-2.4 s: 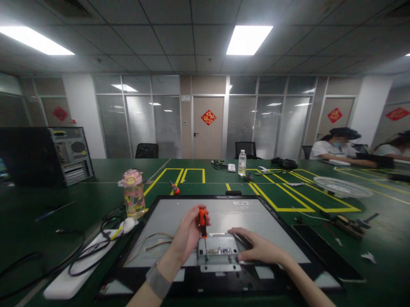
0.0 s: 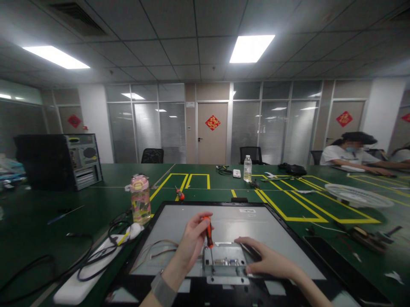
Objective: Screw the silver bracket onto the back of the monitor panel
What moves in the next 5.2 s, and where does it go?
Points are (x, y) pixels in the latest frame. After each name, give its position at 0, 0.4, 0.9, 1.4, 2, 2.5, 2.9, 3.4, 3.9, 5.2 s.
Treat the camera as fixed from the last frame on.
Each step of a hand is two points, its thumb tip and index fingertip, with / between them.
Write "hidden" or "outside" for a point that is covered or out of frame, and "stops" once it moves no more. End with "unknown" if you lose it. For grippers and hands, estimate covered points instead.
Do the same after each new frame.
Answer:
left hand: (211, 219)/(210, 215) (208, 214)/(211, 216) (204, 212)/(208, 214) (207, 214)/(211, 216) (204, 212)/(208, 216) (205, 211)/(207, 220) (204, 212)/(202, 223) (207, 212)/(212, 215) (208, 218)/(215, 218) (208, 221)/(209, 219)

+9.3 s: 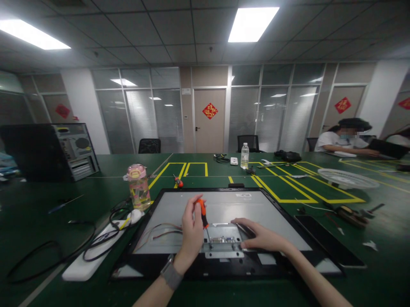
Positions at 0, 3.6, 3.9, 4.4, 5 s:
left hand: (199, 204)/(204, 198) (202, 204)/(205, 204) (205, 205)/(208, 202) (209, 206)/(209, 202) (200, 205)/(206, 196)

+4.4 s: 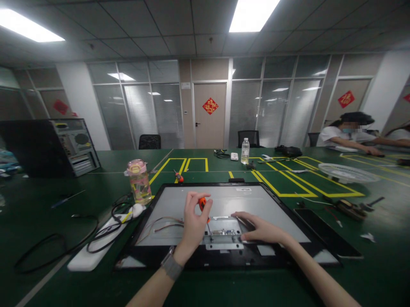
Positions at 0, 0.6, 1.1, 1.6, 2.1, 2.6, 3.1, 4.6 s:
orange and black screwdriver: (206, 214) (205, 214) (207, 215) (209, 217) (208, 210) (217, 212) (226, 217) hidden
left hand: (209, 200)/(209, 196) (200, 199)/(206, 190) (203, 199)/(208, 193) (207, 203)/(212, 198) (206, 200)/(206, 190) (214, 202)/(211, 194) (223, 212)/(225, 199) (264, 229)/(260, 220)

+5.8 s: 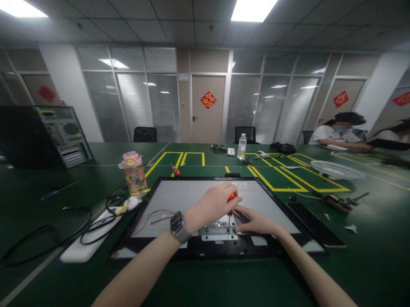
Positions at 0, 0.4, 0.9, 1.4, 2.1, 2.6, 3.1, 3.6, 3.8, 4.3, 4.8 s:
orange and black screwdriver: (231, 209) (227, 210) (222, 209) stops
left hand: (241, 199)/(236, 199) (230, 199)/(234, 197) (219, 197)/(224, 189) (218, 197)/(221, 191) (218, 198)/(224, 191) (222, 201)/(226, 194) (218, 198)/(223, 191) (217, 198)/(224, 191) (220, 199)/(225, 193) stops

